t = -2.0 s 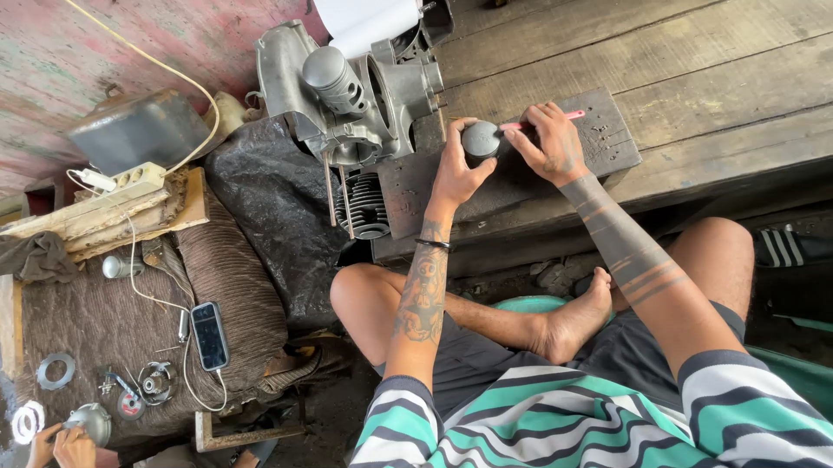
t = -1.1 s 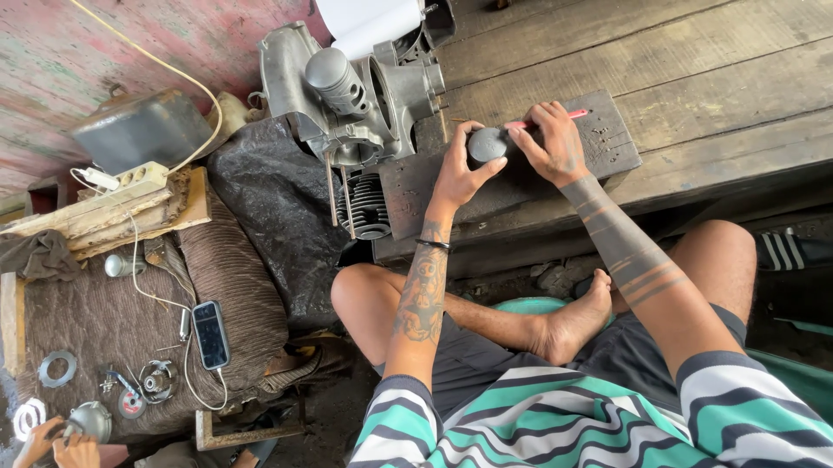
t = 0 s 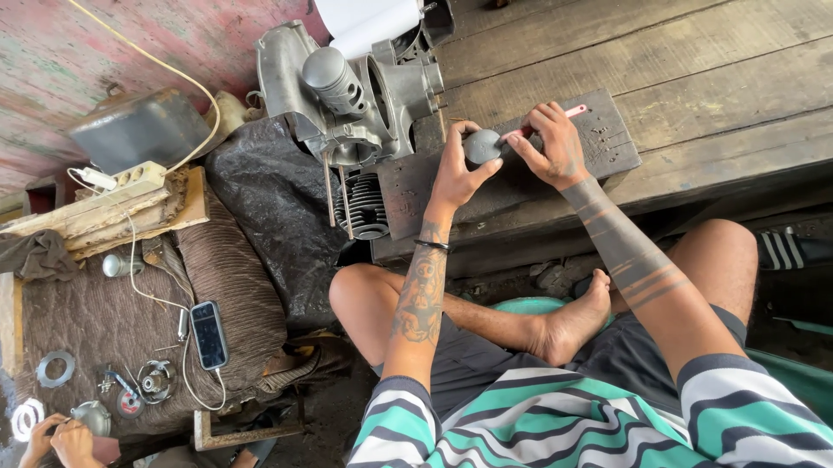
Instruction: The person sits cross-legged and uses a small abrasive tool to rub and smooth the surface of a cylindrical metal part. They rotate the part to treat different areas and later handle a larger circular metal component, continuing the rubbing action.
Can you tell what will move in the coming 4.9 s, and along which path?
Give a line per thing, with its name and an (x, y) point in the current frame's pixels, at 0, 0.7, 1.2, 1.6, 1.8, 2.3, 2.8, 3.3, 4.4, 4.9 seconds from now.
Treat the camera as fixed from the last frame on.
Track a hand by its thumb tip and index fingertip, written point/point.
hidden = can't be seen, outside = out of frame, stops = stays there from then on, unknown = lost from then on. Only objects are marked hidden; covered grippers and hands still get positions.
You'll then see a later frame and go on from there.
left hand: (501, 160)/(478, 131) (502, 160)/(483, 126) (501, 156)/(484, 124) (498, 158)/(484, 122) (499, 160)/(484, 122) (499, 158)/(484, 122) (499, 153)/(487, 120) (499, 152)/(488, 121) (549, 252)/(548, 236) outside

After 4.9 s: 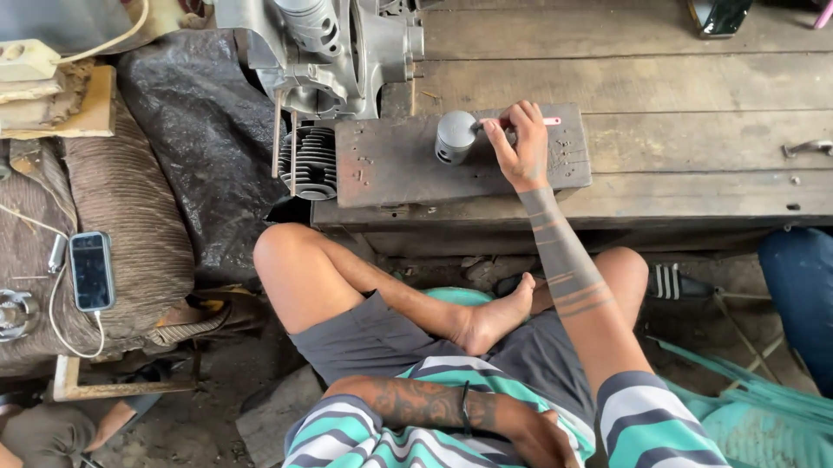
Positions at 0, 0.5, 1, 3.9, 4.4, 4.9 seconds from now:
left hand: (573, 457)/(587, 460) (559, 463)/(555, 455) (519, 336)/(543, 302) unknown

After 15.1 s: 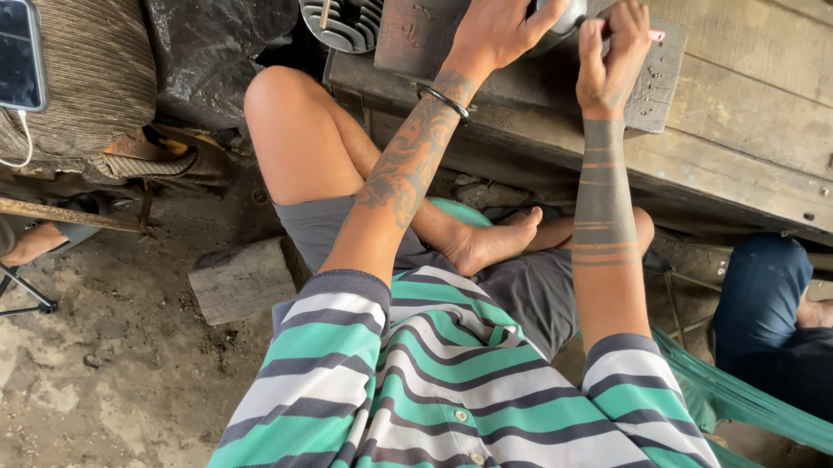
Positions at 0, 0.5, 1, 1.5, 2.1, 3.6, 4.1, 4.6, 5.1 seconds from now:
grey metal piston: hidden hidden (564, 8) (573, 7) (575, 11) (574, 12) (576, 11) stops
pink-handled small file: (620, 30) (621, 33) (624, 31) (638, 27) (642, 25) (641, 24) (636, 27) stops
right hand: (595, 19)/(597, 44) (600, 24)/(601, 48) (600, 19)/(605, 47) (604, 14)/(611, 43) (606, 4)/(611, 37) (610, 8)/(613, 38) (601, 3)/(606, 38) (595, 0)/(604, 40) (598, 7)/(606, 43)

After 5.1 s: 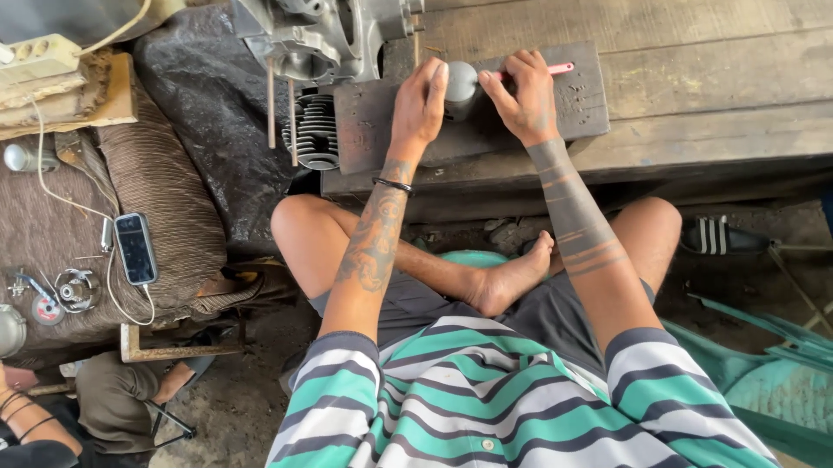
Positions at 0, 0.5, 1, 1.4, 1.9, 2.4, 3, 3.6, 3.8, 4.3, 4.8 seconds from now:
pink-handled small file: (526, 73) (525, 73) (518, 71) stops
left hand: (443, 68)/(438, 91) (439, 66)/(439, 88) (437, 65)/(436, 87) (443, 63)/(444, 72) stops
right hand: (481, 72)/(508, 91) (473, 72)/(500, 86) (475, 70)/(496, 91) (478, 75)/(496, 80) (479, 71)/(500, 76) (474, 80)/(494, 81) (474, 80)/(494, 77) (464, 95)/(486, 80) (464, 95)/(487, 83) stops

